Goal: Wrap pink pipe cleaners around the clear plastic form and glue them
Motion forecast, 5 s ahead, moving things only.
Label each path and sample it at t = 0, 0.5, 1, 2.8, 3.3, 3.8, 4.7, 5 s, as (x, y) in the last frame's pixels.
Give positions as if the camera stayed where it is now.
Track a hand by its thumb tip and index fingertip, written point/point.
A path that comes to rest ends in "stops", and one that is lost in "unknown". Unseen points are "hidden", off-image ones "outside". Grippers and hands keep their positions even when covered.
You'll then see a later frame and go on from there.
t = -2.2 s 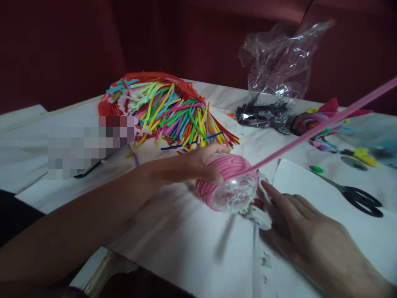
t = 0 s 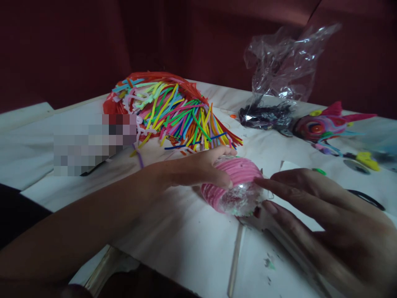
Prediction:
clear plastic form wrapped in pink pipe cleaners: (233, 187) (233, 187) (234, 188) (248, 189) (244, 191) (243, 192) (240, 192) (239, 193)
long pink pipe cleaner: (268, 187) (291, 209) (281, 204) (274, 195) (269, 198) (267, 199) (265, 197) hidden
left hand: (236, 189)/(238, 158) (239, 189)/(237, 158) (237, 193)/(239, 159) (239, 205)/(248, 158) (239, 210)/(247, 160) (240, 213)/(245, 160) (238, 211)/(243, 158) (236, 210)/(242, 158)

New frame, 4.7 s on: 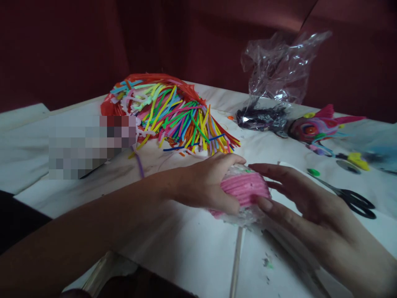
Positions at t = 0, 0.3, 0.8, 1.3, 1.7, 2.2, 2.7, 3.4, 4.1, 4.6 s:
clear plastic form wrapped in pink pipe cleaners: (242, 194) (241, 194) (246, 196) (260, 194) (261, 193) (266, 193) (271, 190) (275, 189) (276, 188) (290, 171)
long pink pipe cleaner: (267, 199) hidden hidden hidden hidden hidden outside outside outside outside
left hand: (241, 213)/(244, 160) (239, 212)/(242, 160) (245, 215)/(247, 160) (285, 210)/(255, 152) (270, 214)/(257, 153) (273, 211)/(261, 157) (284, 208)/(265, 156) (297, 197)/(270, 157) (282, 204)/(270, 157) (301, 165)/(269, 135)
right hand: (263, 195)/(253, 172) (260, 195)/(250, 175) (264, 195)/(253, 174) (291, 192)/(266, 169) (293, 191)/(270, 169) (297, 192)/(272, 169) (304, 187)/(276, 163) (310, 187)/(280, 165) (310, 184)/(281, 161) outside/(384, 168)

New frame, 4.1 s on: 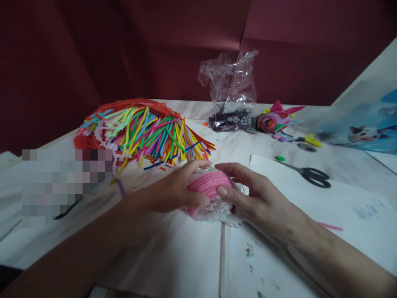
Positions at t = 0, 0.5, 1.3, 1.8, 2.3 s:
clear plastic form wrapped in pink pipe cleaners: (209, 191) (213, 177) (210, 178) (209, 181) (196, 191)
long pink pipe cleaner: (323, 225) (260, 122) (209, 104) (196, 93) (180, 104)
left hand: (209, 203)/(210, 166) (210, 174)/(203, 150) (204, 180)/(209, 158) (195, 181)/(199, 162) (191, 178)/(198, 169)
right hand: (220, 185)/(213, 168) (255, 171)/(248, 167) (210, 194)/(229, 146) (211, 199)/(228, 145) (195, 206)/(210, 152)

